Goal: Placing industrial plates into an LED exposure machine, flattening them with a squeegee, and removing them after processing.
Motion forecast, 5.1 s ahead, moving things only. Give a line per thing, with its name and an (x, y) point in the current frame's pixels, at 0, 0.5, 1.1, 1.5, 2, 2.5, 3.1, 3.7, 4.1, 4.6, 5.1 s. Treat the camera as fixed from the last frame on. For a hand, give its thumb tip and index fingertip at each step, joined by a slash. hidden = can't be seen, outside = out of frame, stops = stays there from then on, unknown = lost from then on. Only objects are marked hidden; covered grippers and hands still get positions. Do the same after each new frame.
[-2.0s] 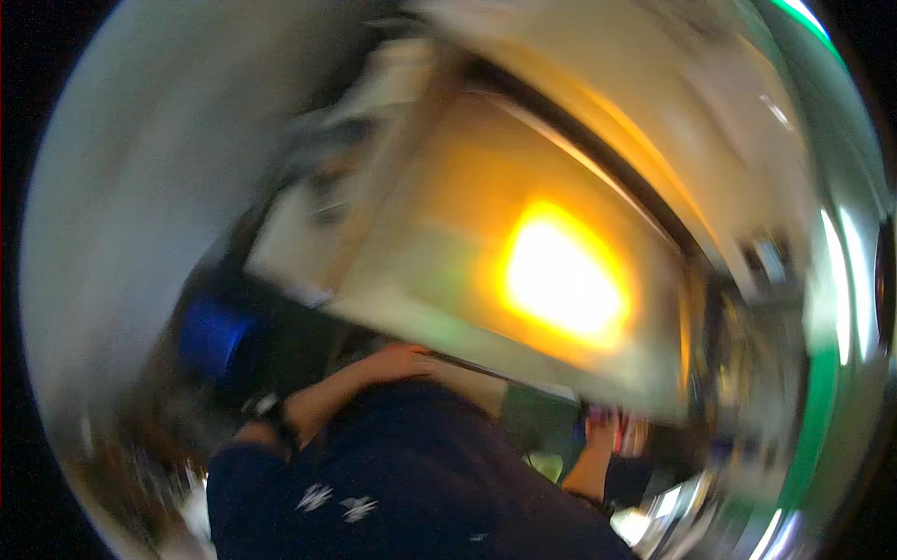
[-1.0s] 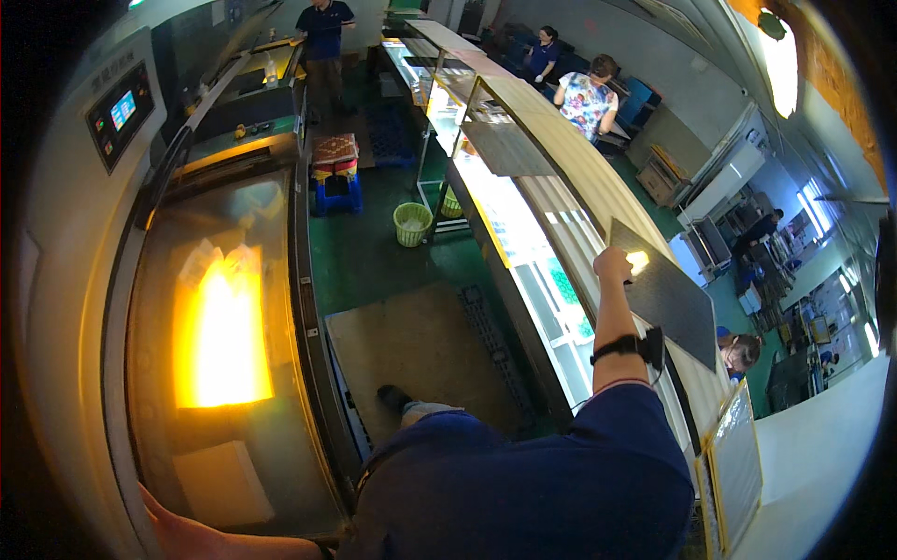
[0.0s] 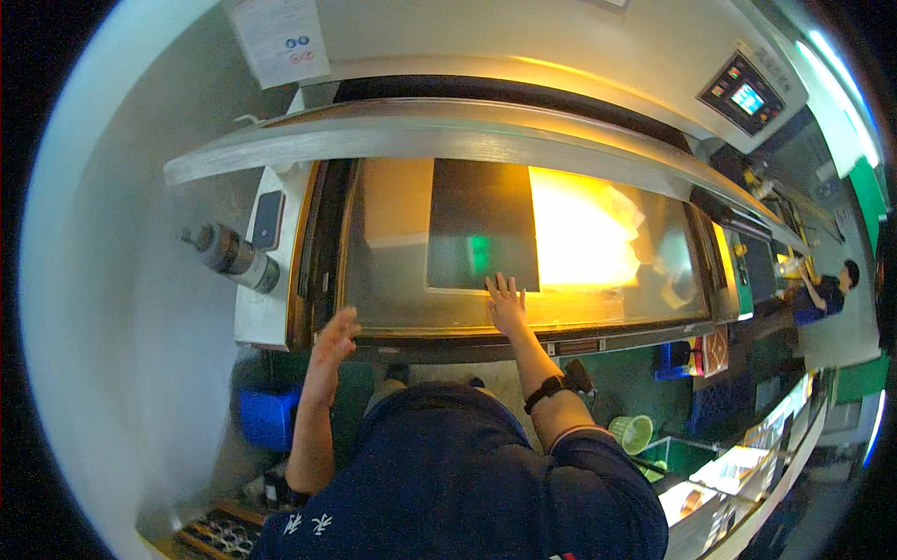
dark rectangular plate: (482, 224) (452, 206) (452, 195) stops
yellow squeegee: hidden hidden hidden hidden hidden hidden hidden (588, 356) (583, 412) (490, 315) (453, 143)
translucent framed lid with black handle: (484, 133) (484, 133) (550, 173) (531, 223) (517, 214) (514, 228) stops
left hand: (349, 340)/(346, 310) (379, 427)/(370, 408) (454, 383)/(448, 344) (493, 293)/(489, 268) (488, 309)/(485, 277) (534, 339)/(528, 312) (524, 343)/(520, 316) (523, 340)/(519, 314) (526, 333)/(516, 310) (430, 332)/(441, 302) (402, 147)/(420, 133)
right hand: (494, 302)/(489, 280) (456, 270)/(468, 242) (670, 272)/(688, 260) (561, 386)/(566, 381) (547, 397)/(559, 388) (559, 401)/(555, 393) (584, 351)/(588, 345) (603, 392)/(602, 382) (642, 424)/(632, 411) (542, 326)/(525, 305) (500, 158)/(481, 141)

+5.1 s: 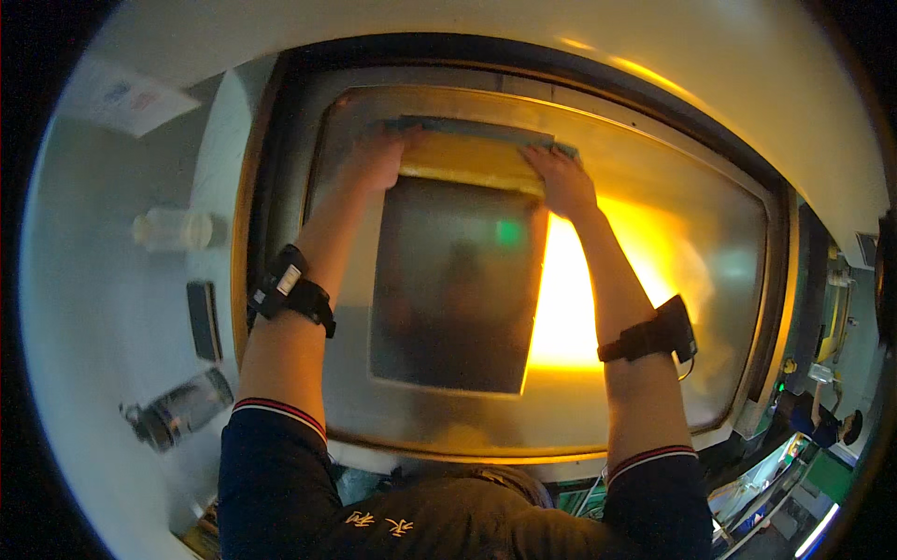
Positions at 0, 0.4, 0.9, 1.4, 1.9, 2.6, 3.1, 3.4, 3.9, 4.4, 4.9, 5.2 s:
yellow squeegee: (474, 154) (467, 162) (475, 415) (521, 130) (495, 364) (576, 412) (593, 420) (573, 423) (451, 274) (557, 266) (521, 368) (551, 391)
left hand: (388, 159)/(420, 131) (380, 167)/(410, 130) (411, 425)/(431, 393) (457, 125)/(483, 99) (427, 381)/(449, 340) (524, 455)/(543, 428) (554, 461)/(565, 432) (522, 457)/(540, 429) (388, 302)/(402, 276) (499, 300)/(511, 273) (463, 406)/(480, 374) (501, 431)/(512, 398)
right hand: (548, 188)/(523, 153) (538, 187)/(514, 149) (540, 430)/(525, 408) (597, 152)/(576, 123) (573, 379)/(550, 361) (742, 383)/(757, 377) (759, 385)/(776, 384) (720, 390)/(738, 380) (573, 492)/(591, 483) (585, 459)/(615, 442) (580, 397)/(578, 378) (608, 415)/(606, 401)

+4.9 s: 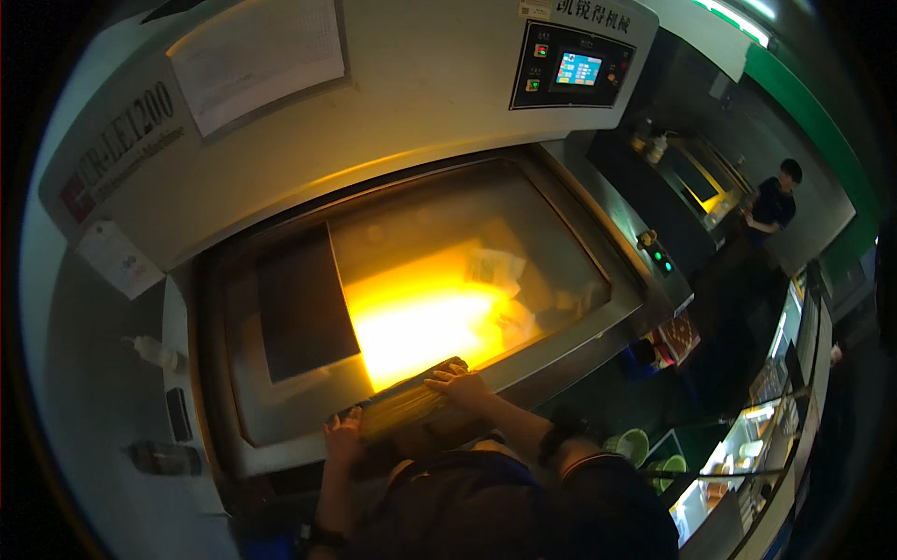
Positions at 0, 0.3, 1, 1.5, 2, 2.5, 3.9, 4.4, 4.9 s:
dark rectangular plate: hidden hidden (295, 260) (295, 260) (295, 260) (295, 260) (319, 349) (399, 445) outside
yellow squeegee: (399, 403) (435, 409) (476, 392) (476, 392) (476, 392) (476, 392) (476, 392) hidden hidden
translucent framed lid with black handle: hidden (380, 188) (380, 188) (377, 298) (361, 344) (308, 301) (290, 257) (263, 224) (263, 224)
left hand: (362, 442)/(358, 411) (409, 456)/(395, 422) outside (438, 542)/(419, 533) outside (381, 534)/(372, 523) (295, 404)/(289, 393) (324, 480)/(334, 466) outside
right hand: (448, 395)/(426, 377) (484, 395)/(461, 380) (494, 381)/(484, 357) (459, 400)/(461, 383) (505, 436)/(519, 415) (524, 371)/(522, 345) (482, 282)/(545, 226) (486, 527)/(471, 508) outside

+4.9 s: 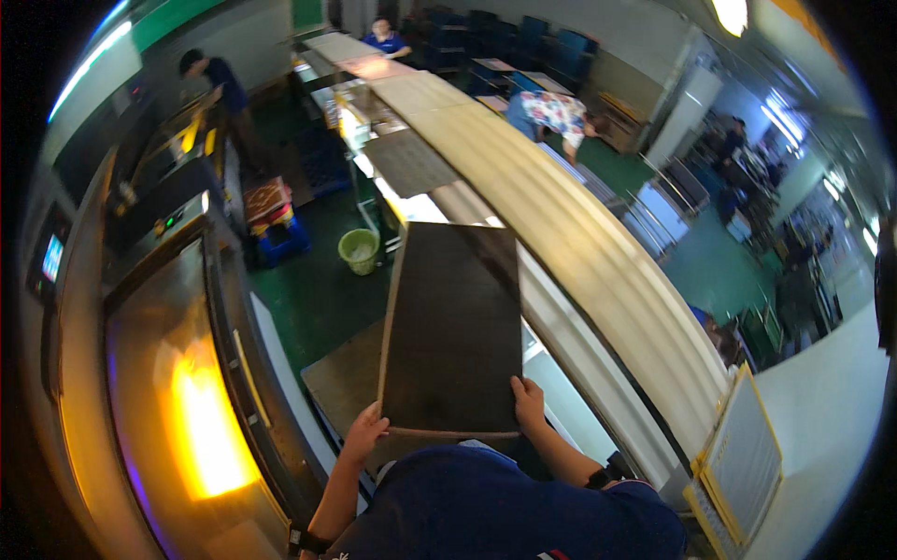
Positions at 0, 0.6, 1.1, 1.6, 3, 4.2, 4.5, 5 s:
dark rectangular plate: (453, 329) (549, 341) stops
left hand: (386, 420)/(381, 403) (367, 424)/(358, 423) (284, 394)/(278, 392) (257, 389)/(254, 388) (256, 376)/(255, 372) stops
right hand: (509, 379)/(505, 388) (551, 408)/(533, 412) (430, 531)/(426, 533) outside outside stops

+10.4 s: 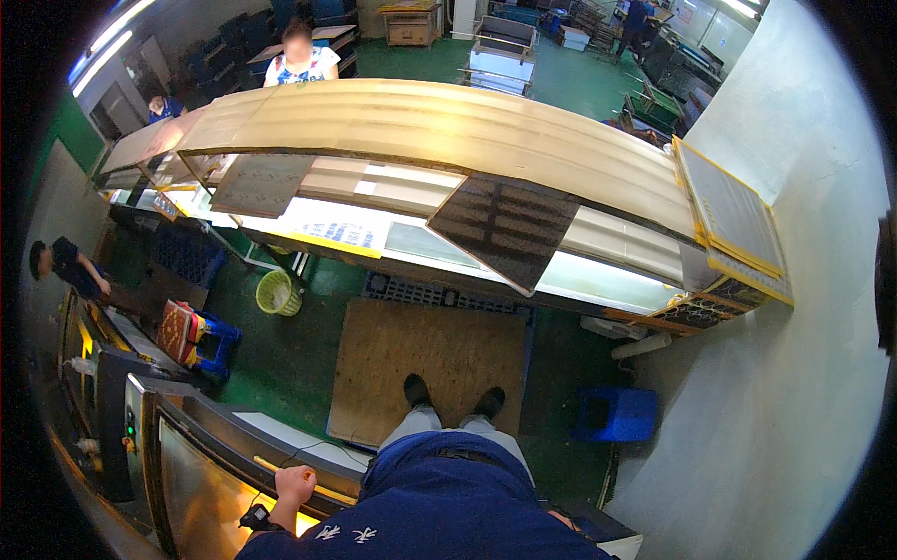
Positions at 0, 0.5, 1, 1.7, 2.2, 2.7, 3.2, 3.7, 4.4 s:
translucent framed lid with black handle: hidden hidden hidden hidden outside outside (259, 556) (272, 559) outside
left hand: (313, 477)/(311, 474) (318, 484)/(314, 483) (293, 418)/(305, 406) unknown
right hand: (543, 513)/(542, 515) (526, 387)/(520, 385) (501, 347)/(504, 341) (300, 343)/(307, 346) (265, 328)/(273, 329) (153, 374)/(157, 370) (143, 416)/(129, 409) (148, 415)/(135, 406) (234, 400)/(223, 409)

